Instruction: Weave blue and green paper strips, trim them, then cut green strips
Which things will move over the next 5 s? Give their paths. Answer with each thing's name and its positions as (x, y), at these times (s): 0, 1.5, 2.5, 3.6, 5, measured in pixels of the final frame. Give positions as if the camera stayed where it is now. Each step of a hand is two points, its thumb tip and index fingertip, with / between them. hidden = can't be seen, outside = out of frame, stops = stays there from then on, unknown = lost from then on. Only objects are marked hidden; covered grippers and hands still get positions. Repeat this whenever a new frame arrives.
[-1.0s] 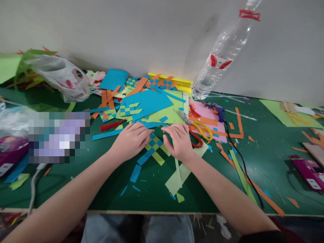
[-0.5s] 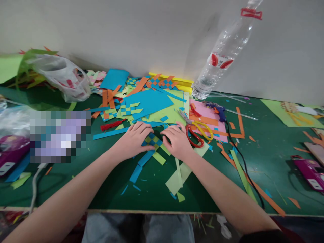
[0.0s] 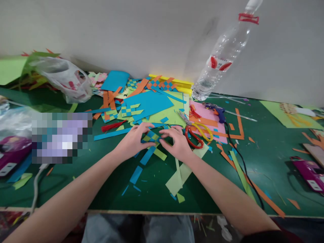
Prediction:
blue and green woven paper piece: (152, 138) (152, 125) (142, 114) (142, 110) (145, 115)
scissors with red and yellow handles: (192, 128) (192, 128) (191, 126) hidden (182, 132)
left hand: (154, 142)/(153, 128) (145, 124)/(143, 124) (137, 118)/(133, 119) (136, 117)/(131, 117) (143, 121)/(136, 121)
right hand: (161, 139)/(159, 133) (169, 131)/(170, 141) (191, 132)/(198, 129) unknown

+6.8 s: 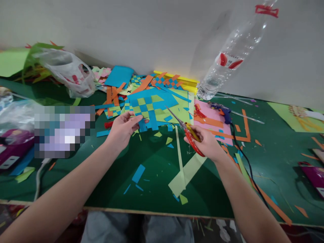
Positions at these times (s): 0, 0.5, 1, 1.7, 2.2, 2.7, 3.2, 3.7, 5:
blue and green woven paper piece: (145, 108) (142, 107) (144, 109) (144, 107) (154, 115) (156, 117) (154, 116) (153, 113) (156, 126)
scissors with red and yellow handles: (187, 131) (182, 137) (181, 139) (181, 138) (178, 140) (178, 141) (177, 141) (177, 143) (194, 124)
left hand: (143, 116)/(134, 116) (141, 115)/(133, 116) (144, 118)/(138, 120) (142, 116)/(135, 121) (151, 124)/(143, 128) (153, 126)/(146, 129) (152, 125)/(144, 128) (148, 120)/(141, 124) (148, 122)/(147, 123)
right hand: (182, 140)/(184, 130) (179, 144)/(182, 130) (178, 148)/(180, 136) (176, 150)/(180, 133) (174, 152)/(179, 133) (174, 153)/(178, 135) (173, 154)/(178, 136) (177, 149)/(184, 148) (198, 130)/(203, 123)

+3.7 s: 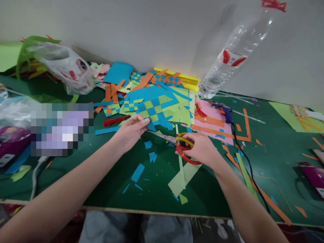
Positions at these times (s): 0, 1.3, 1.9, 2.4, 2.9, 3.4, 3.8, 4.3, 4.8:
blue and green woven paper piece: (153, 111) (156, 124) (167, 133) (165, 137) (161, 136) (158, 127) (150, 115) (140, 103) (148, 110)
scissors with red and yellow handles: (178, 142) (195, 123) (197, 125) (197, 125) (197, 125) (196, 125) (199, 117) (190, 128) (182, 138)
left hand: (148, 119)/(141, 123) (148, 120)/(147, 122) (158, 125)/(160, 131) (156, 128)/(156, 131) (156, 133)/(154, 132) (153, 125)/(148, 126) (144, 116)/(140, 117) (135, 110)/(131, 112) (143, 115)/(136, 117)
right hand: (178, 149)/(184, 147) (199, 130)/(204, 122) (177, 137)/(176, 135) (175, 140)/(173, 137) (198, 124)/(197, 121) (196, 130)/(202, 126) (200, 126)/(207, 119) (187, 138)/(194, 123) (183, 148)/(183, 131)

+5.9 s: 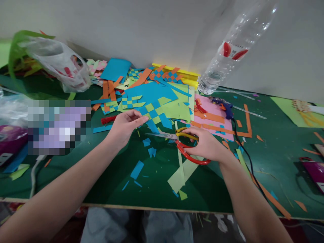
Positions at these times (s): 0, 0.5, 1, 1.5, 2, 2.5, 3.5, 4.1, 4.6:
blue and green woven paper piece: (153, 112) (157, 114) (153, 112) (158, 123) (161, 135) (160, 147) (159, 150) (157, 149) (161, 146)
scissors with red and yellow handles: (180, 138) (179, 140) (183, 137) (196, 117) (197, 121) stops
left hand: (148, 118)/(141, 119) (149, 119)/(142, 120) (145, 114)/(141, 117) (149, 119)/(148, 119) (157, 129)/(154, 128) (158, 134)/(156, 134) (158, 150)/(158, 141) (156, 150)/(154, 144) (159, 149)/(160, 136)
right hand: (183, 148)/(180, 136) (185, 148)/(180, 137) (187, 143)/(183, 131) (198, 124)/(204, 116) (188, 128)/(186, 121) (170, 145)/(166, 136) (166, 146)/(162, 141) (161, 138)/(162, 143) (169, 131)/(169, 137)

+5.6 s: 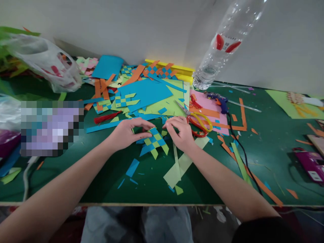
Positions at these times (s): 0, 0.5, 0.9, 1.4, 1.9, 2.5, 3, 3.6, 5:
blue and green woven paper piece: (155, 138) (153, 134) (154, 139) (153, 139) (156, 127) (152, 135) (152, 138) (153, 140) (154, 141)
left hand: (153, 135)/(153, 128) (146, 132)/(147, 137) (145, 129)/(152, 131) (145, 124)/(153, 119) (151, 126)/(148, 126) (152, 129)/(148, 130) (152, 131)/(147, 134) (155, 134)/(149, 137) (154, 132)/(153, 134)
right hand: (167, 123)/(165, 131) (168, 123)/(160, 119) (164, 126)/(162, 116) (160, 130)/(161, 125) (167, 121)/(169, 120) (157, 133)/(158, 131) (157, 133)/(158, 133) (157, 133)/(156, 129) (158, 132)/(155, 132)

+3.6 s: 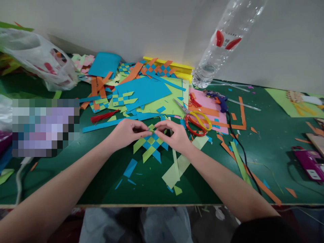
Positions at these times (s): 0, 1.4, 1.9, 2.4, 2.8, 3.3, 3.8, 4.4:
blue and green woven paper piece: (151, 140) (152, 140) (152, 141) (151, 142) (152, 143) stops
right hand: (155, 133)/(154, 128) (156, 132)/(153, 131) (155, 133)/(154, 133) (156, 134)/(154, 133) (155, 135)/(152, 134) (154, 136)/(154, 138) stops

